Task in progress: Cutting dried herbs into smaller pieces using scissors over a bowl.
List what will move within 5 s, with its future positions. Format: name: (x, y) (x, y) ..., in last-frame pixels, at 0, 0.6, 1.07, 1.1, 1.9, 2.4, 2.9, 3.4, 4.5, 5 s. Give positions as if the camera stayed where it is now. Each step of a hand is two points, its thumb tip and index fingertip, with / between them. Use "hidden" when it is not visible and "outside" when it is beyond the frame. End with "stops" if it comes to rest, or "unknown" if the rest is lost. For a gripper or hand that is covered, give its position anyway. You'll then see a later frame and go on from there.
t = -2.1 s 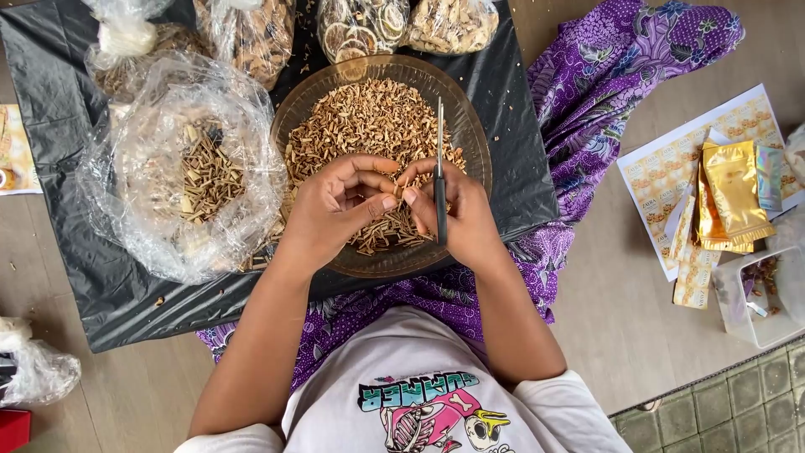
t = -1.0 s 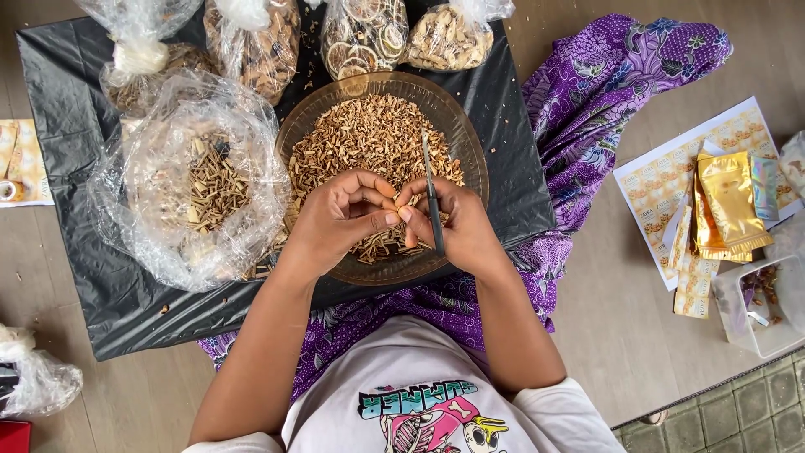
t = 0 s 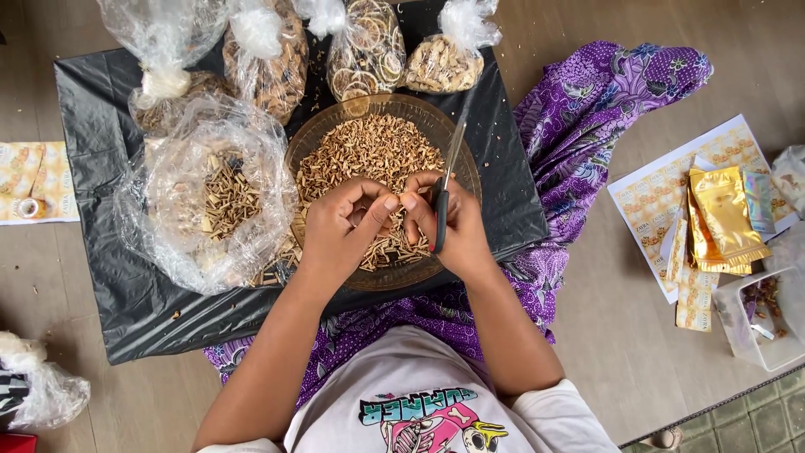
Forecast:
black-handled scissors: (444, 189) (442, 193) (443, 184) (443, 184) (400, 224) stops
small bunch of dried herb sticks: (399, 198) (395, 194) (397, 193) (397, 193) (379, 192) (379, 191) (378, 191) (374, 189) stops
left hand: (388, 199)/(393, 204) (385, 199)/(389, 204) (390, 195)/(393, 200) (389, 196)/(393, 201) (371, 189)/(373, 200) (369, 191)/(370, 202) (369, 191)/(371, 202) (366, 189)/(369, 198) (369, 191)/(371, 203) (364, 187)/(369, 200)
right hand: (406, 196)/(403, 198) (402, 199)/(403, 192) (405, 198)/(406, 191) (404, 198)/(407, 191) (375, 258)/(398, 242) (383, 246)/(407, 258) (377, 254)/(400, 253) (383, 246)/(407, 259) (386, 243)/(405, 257) (381, 254)/(402, 258)

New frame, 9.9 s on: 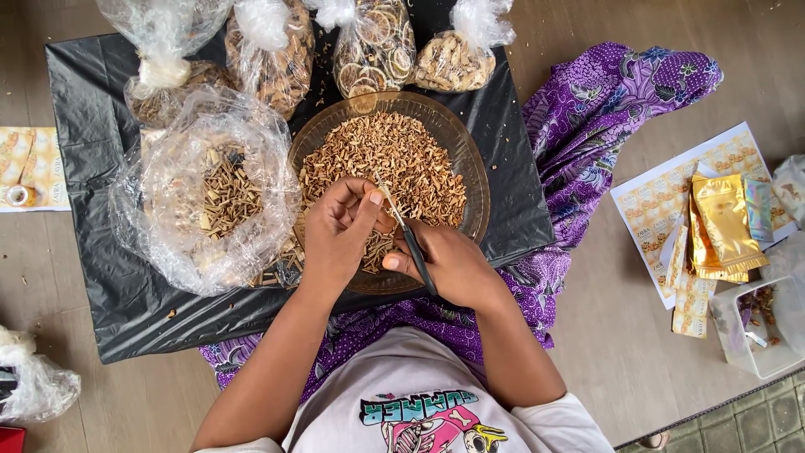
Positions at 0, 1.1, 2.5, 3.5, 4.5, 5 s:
black-handled scissors: (405, 228) (405, 226) (405, 226) (405, 226) (421, 219) (415, 212)
left hand: (375, 195)/(378, 198) (376, 192)/(379, 197) (375, 191)/(379, 197) (371, 190)/(371, 195) (375, 201)/(381, 191) (371, 246)/(381, 246)
right hand: (386, 254)/(402, 258) (387, 249)/(406, 259) (389, 251)/(410, 262) (388, 247)/(409, 260) (395, 238)/(407, 231) (412, 229)/(421, 209)

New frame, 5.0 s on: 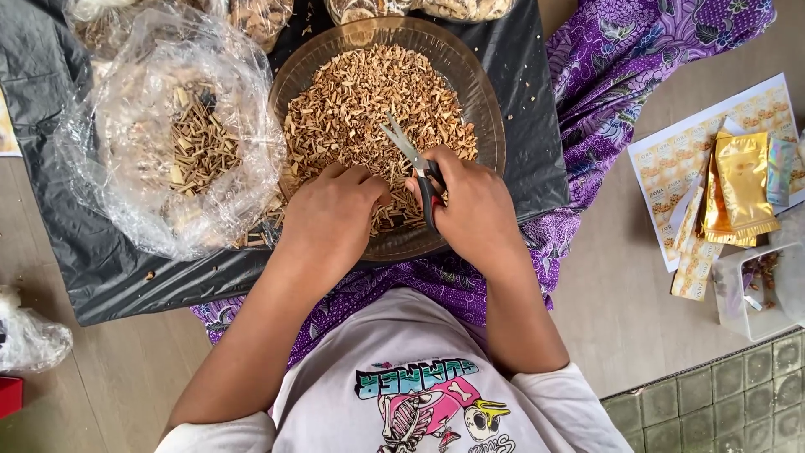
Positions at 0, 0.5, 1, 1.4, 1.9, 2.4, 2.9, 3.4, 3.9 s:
black-handled scissors: (419, 166) (418, 166) (452, 153) (449, 152) (446, 160) (456, 158) stops
left hand: (368, 202)/(379, 203) (368, 214)/(377, 207) (389, 163)/(392, 150) (397, 166)/(390, 139) (394, 174)/(399, 134) (398, 176)/(403, 171) (398, 178)/(404, 178) (398, 183)/(401, 183) (396, 185)/(398, 185)
right hand: (415, 185)/(425, 162) (407, 187)/(422, 169) (412, 170)/(412, 155) (410, 168)/(410, 152) (407, 174)/(408, 160) (416, 169)/(414, 162) (413, 172)/(410, 161) (419, 172)/(414, 167) (417, 173)/(412, 170)

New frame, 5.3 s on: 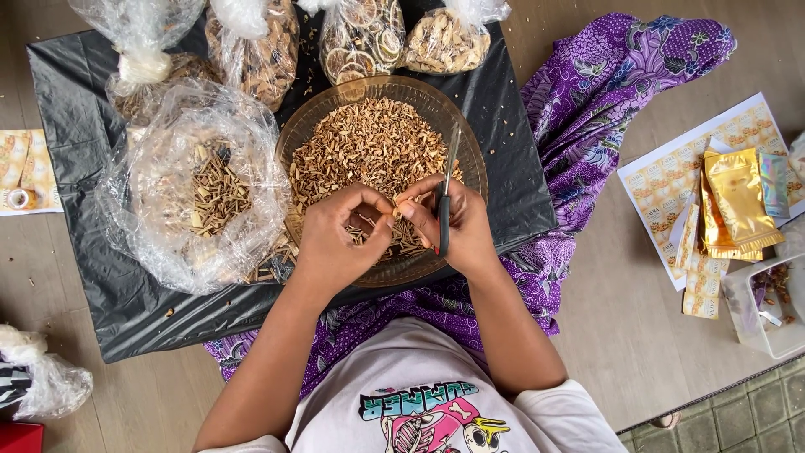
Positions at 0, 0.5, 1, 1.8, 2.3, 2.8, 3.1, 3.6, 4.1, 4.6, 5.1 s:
black-handled scissors: (445, 194) (426, 200) (389, 209) stops
small bunch of dried herb sticks: (396, 209) (381, 193) (370, 189) (364, 185) (363, 186) (363, 186) (359, 181) (358, 179) (362, 183) (353, 177) (354, 177)
left hand: (388, 218)/(391, 208) (373, 203)/(373, 201) (367, 195)/(363, 196) (362, 192)/(359, 192) (359, 194)/(357, 193) (360, 191)/(357, 194) (355, 185)/(356, 189) (351, 181)/(355, 187) (356, 181)/(360, 189) (345, 177)/(350, 186) (347, 176)/(348, 180)
right hand: (407, 207)/(407, 200) (394, 224)/(393, 201) (373, 244)/(392, 239) (374, 241)/(392, 245) (373, 241)/(390, 241) (372, 246)/(392, 243) (375, 237)/(394, 248) stops

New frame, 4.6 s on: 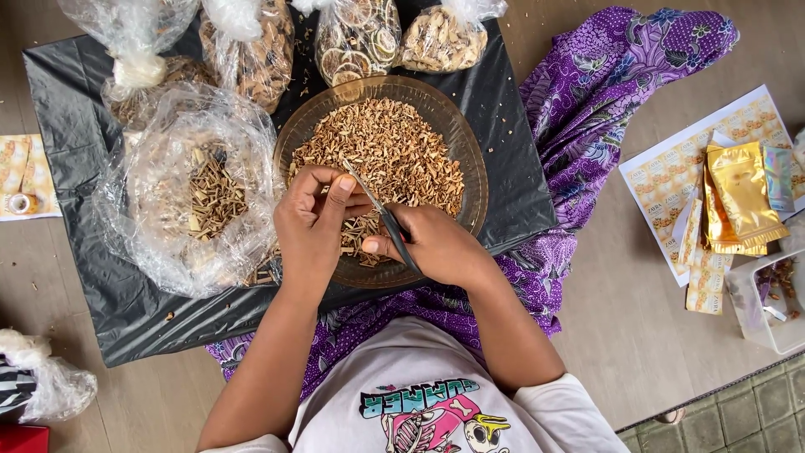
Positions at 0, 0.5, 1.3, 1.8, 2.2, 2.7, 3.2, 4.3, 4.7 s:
black-handled scissors: (382, 211) (383, 211) (383, 221) (397, 233) (407, 210) (420, 187) (419, 188) (438, 203) (439, 201)
small bunch of dried herb sticks: (352, 177) (353, 177) (353, 183) (358, 196) hidden hidden hidden hidden hidden
left hand: (344, 177)/(349, 187) (346, 177)/(347, 180) (350, 182)/(353, 183) (361, 196)/(364, 194) (350, 182)/(353, 164) (363, 208)/(374, 207) (358, 220)/(366, 224) (393, 222)/(389, 211) (389, 219)/(391, 215)
right hand: (368, 241)/(390, 246) (371, 239)/(394, 249) (370, 251)/(386, 256) (384, 266)/(394, 266) (381, 239)/(387, 236) (401, 206)/(427, 192) (400, 206)/(424, 191) (400, 216)/(400, 204) (400, 218)/(401, 206)

